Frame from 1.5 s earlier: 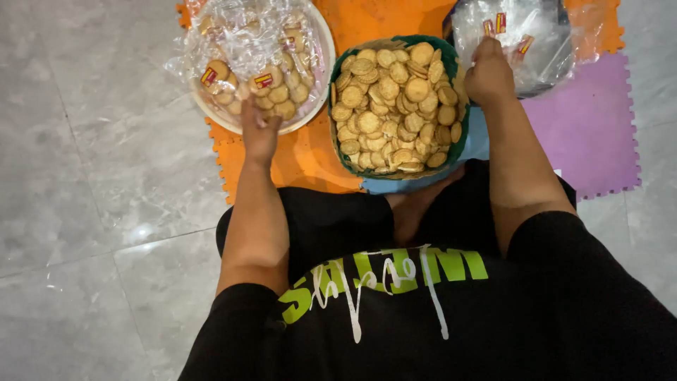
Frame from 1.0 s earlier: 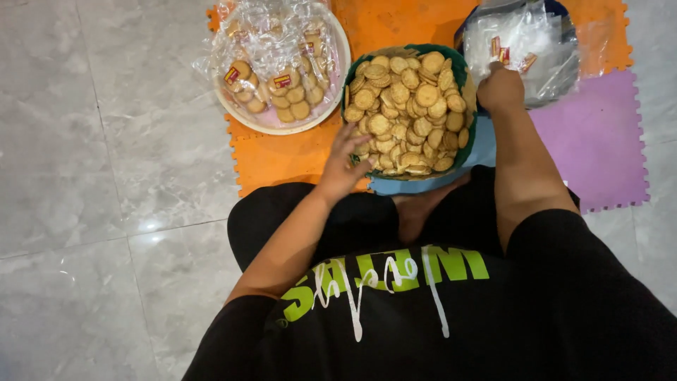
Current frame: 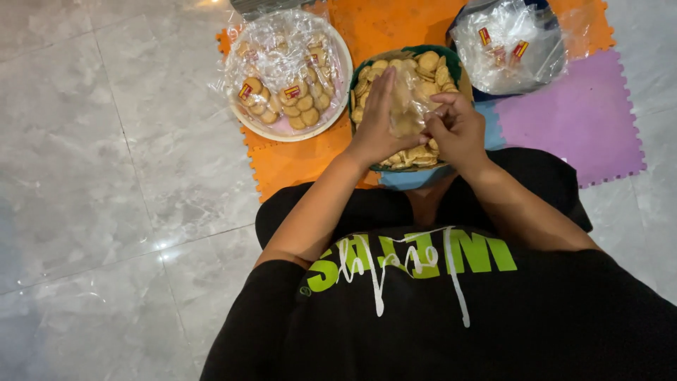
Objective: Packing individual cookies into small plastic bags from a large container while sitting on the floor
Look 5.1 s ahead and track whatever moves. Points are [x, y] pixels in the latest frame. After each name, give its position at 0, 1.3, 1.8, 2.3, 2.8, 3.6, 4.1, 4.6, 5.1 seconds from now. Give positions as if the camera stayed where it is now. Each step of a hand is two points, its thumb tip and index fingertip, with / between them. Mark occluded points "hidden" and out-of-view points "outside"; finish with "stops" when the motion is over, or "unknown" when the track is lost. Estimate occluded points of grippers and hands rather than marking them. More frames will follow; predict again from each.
clear plastic bag with red label: [409, 101] [387, 140] [386, 145] [381, 146] [356, 158] [355, 158] [355, 167] [350, 137] [351, 129]
round golden cookie: hidden hidden hidden hidden hidden [403, 79] [375, 123] [364, 124] [357, 134]
left hand: [427, 142]/[393, 70] [375, 152]/[411, 130] [389, 115]/[418, 122] [379, 130]/[388, 112] [353, 120]/[386, 124] [341, 118]/[384, 128] [351, 127]/[389, 146] [286, 134]/[346, 129] [342, 156]/[345, 149]
right hand: [430, 119]/[434, 102] [423, 139]/[431, 142] [431, 147]/[442, 147] [407, 135]/[413, 137] [383, 111]/[381, 111] [403, 87]/[419, 67] [390, 115]/[386, 120] [379, 136]/[367, 121] [376, 131]/[366, 111]

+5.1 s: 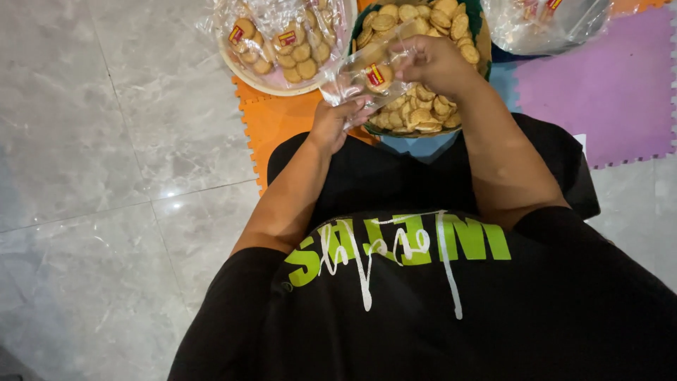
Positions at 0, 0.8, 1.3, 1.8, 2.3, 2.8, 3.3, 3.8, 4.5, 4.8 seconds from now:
clear plastic bag with red label: [370, 72] [357, 61] [352, 60] [359, 60] [367, 62] [367, 61] [368, 63] [367, 64] [366, 48] [336, 67]
round golden cookie: [378, 77] [358, 64] [353, 61] [357, 68] [365, 70] [365, 68] [366, 70] [367, 72] [374, 53] [336, 67]
round golden cookie: hidden hidden hidden [424, 26] [419, 37] [425, 24] [421, 35] [401, 61] [409, 42] [373, 71]
left hand: [358, 104]/[362, 96] [343, 91]/[344, 83] [340, 89]/[341, 84] [344, 93]/[343, 85] [348, 92]/[348, 86] [348, 92]/[348, 86] [350, 92]/[348, 87] [347, 91]/[346, 82] [342, 101]/[350, 99] [348, 87]/[351, 86]
right hand: [400, 75]/[391, 49] [387, 91]/[405, 91] [400, 75]/[396, 75] [432, 32]/[439, 12] [428, 36]/[426, 16] [433, 26]/[439, 7] [428, 33]/[426, 16] [408, 49]/[405, 45] [404, 55]/[407, 22] [379, 81]/[373, 52]

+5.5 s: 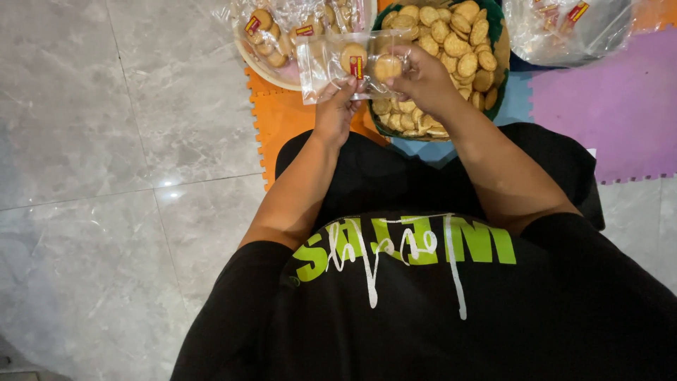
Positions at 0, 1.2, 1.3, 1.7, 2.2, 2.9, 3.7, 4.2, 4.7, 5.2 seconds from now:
clear plastic bag with red label: [354, 66] [360, 67] [362, 66] [382, 65] [375, 91] [392, 76] [396, 80] [407, 64] [390, 59] [383, 53]
round golden cookie: [353, 58] [359, 59] [359, 58] [371, 65] [360, 93] [367, 99] [365, 108] [374, 79] [356, 67] [345, 63]
round golden cookie: [387, 69] [374, 81] [373, 79] [391, 78] [383, 97] [385, 110] [381, 121] [387, 96] [364, 87] [352, 84]
left hand: [351, 82]/[354, 79] [355, 80]/[359, 78] [355, 81]/[362, 78] [293, 67]/[336, 63] [381, 83]/[387, 79] [375, 97]/[383, 97] [376, 107]/[380, 107] [360, 89]/[358, 89] [357, 78]/[363, 72] [341, 75]/[349, 68]
right hand: [390, 83]/[389, 51] [388, 85]/[386, 73] [388, 84]/[383, 63] [413, 73]/[405, 67] [395, 72]/[400, 74] [413, 52]/[418, 52] [421, 54]/[427, 55] [444, 35]/[444, 35] [436, 41]/[443, 47] [468, 79]/[476, 81]

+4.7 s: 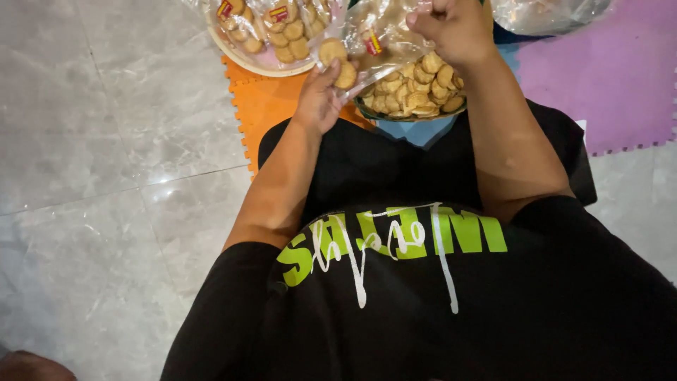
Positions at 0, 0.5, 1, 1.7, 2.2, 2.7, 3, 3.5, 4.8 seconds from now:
round golden cookie: [332, 53] [322, 49] [326, 59] [327, 58] [325, 60] [328, 60] [329, 60] [323, 61] [321, 60]
round golden cookie: [343, 74] [331, 71] [337, 79] [335, 81] [336, 81] [337, 82] [337, 82] [332, 82] [330, 82]
round golden cookie: hidden hidden hidden [444, 19] [437, 28] [435, 36] [432, 26] [439, 24] [439, 26]
left hand: [335, 64]/[341, 57] [319, 62]/[327, 54] [327, 68]/[336, 60] [327, 68]/[339, 62] [327, 71]/[334, 63] [331, 70]/[335, 60] [331, 68]/[334, 59] [324, 71]/[330, 63] [322, 71]/[328, 66]
right hand: [414, 20]/[422, 26] [454, 58]/[463, 60] [423, 71]/[448, 52] [460, 20]/outside [449, 13]/[449, 15] [443, 20]/[441, 22] [440, 14]/[442, 14] [436, 25]/[435, 5] [438, 30]/[436, 17]

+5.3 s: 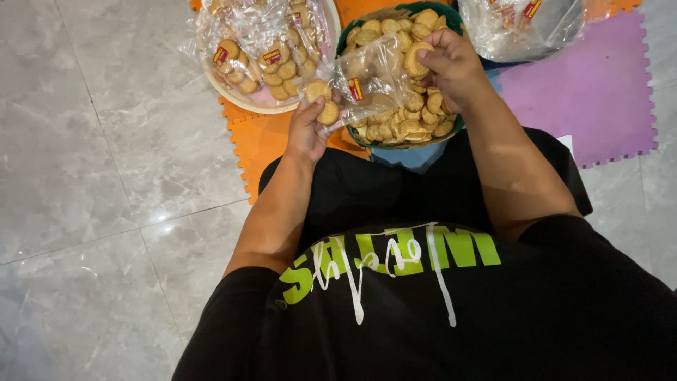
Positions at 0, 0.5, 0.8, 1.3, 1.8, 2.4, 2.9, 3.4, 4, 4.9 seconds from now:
clear plastic bag with red label: [355, 83] [363, 85] [363, 84] [358, 82] [369, 92] [371, 89] [371, 91] [371, 93] [374, 98] [372, 99]
round golden cookie: [317, 93] [321, 95] [322, 95] [321, 94] [337, 107] [337, 104] [339, 106] [338, 109] [342, 108] [334, 104]
round golden cookie: [327, 112] [330, 115] [331, 114] [330, 115] [349, 125] [350, 123] [351, 125] [350, 127] [353, 128] [348, 123]
round golden cookie: [419, 59] [423, 54] [419, 53] [397, 75] [400, 81] [400, 76] [391, 88] [388, 91] [374, 106] [359, 99]
left hand: [320, 100]/[325, 90] [323, 103]/[329, 94] [324, 104]/[329, 95] [322, 102]/[330, 95] [345, 113]/[354, 109] [348, 111]/[354, 108] [352, 112]/[350, 108] [359, 117]/[351, 108] [362, 119]/[354, 110] [339, 92]/[351, 104]
right hand: [423, 53]/[422, 46] [412, 64]/[419, 42] [415, 59]/[432, 35] [403, 68]/[403, 58] [406, 97]/[392, 60] [406, 89]/[409, 63] [400, 94]/[397, 70] [401, 99]/[399, 64] [390, 105]/[388, 93] [395, 111]/[386, 95]

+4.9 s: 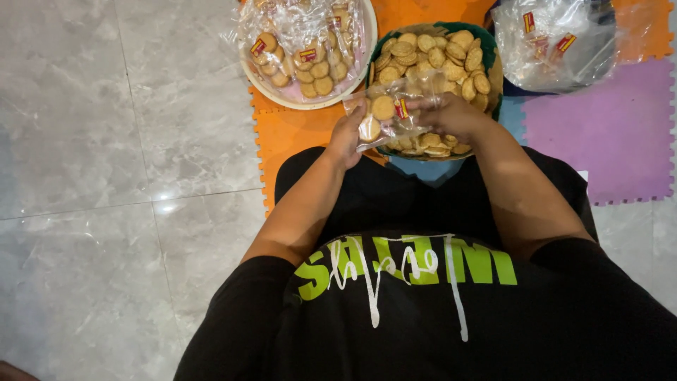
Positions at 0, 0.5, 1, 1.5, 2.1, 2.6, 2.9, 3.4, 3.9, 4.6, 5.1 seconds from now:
clear plastic bag with red label: [396, 109] [395, 104] [383, 90] [378, 90] [378, 91] [381, 88] [381, 88] [382, 91] [391, 100] stops
round golden cookie: [358, 109] [356, 110] [338, 102] [336, 104] [336, 106] [337, 105] [338, 105] [341, 105] [348, 108] stops
round golden cookie: [369, 129] [367, 131] [351, 120] [350, 121] [351, 124] [351, 123] [351, 123] [353, 125] [357, 128] stops
round golden cookie: [383, 108] [377, 104] [358, 92] [356, 92] [354, 95] [356, 94] [356, 95] [361, 97] [367, 101] stops
round golden cookie: hidden hidden hidden hidden hidden hidden [450, 58] [445, 66] [434, 84] [421, 94] [409, 109]
left hand: [365, 98]/[373, 111] [371, 117]/[374, 113] [350, 104]/[353, 100] [348, 106]/[355, 103] [349, 108]/[355, 104] [349, 106]/[356, 104] [350, 107]/[356, 104] [354, 110]/[358, 107] [361, 112]/[363, 107] stops
right hand: [417, 123]/[409, 107] [415, 114]/[405, 108] [455, 67]/[445, 68] [405, 118]/[408, 112] [406, 116]/[406, 109] [443, 71]/[443, 68] [458, 63]/[470, 48] [453, 69]/[459, 51] [439, 77]/[446, 70] [421, 97]/[424, 79] [414, 118]/[404, 90]

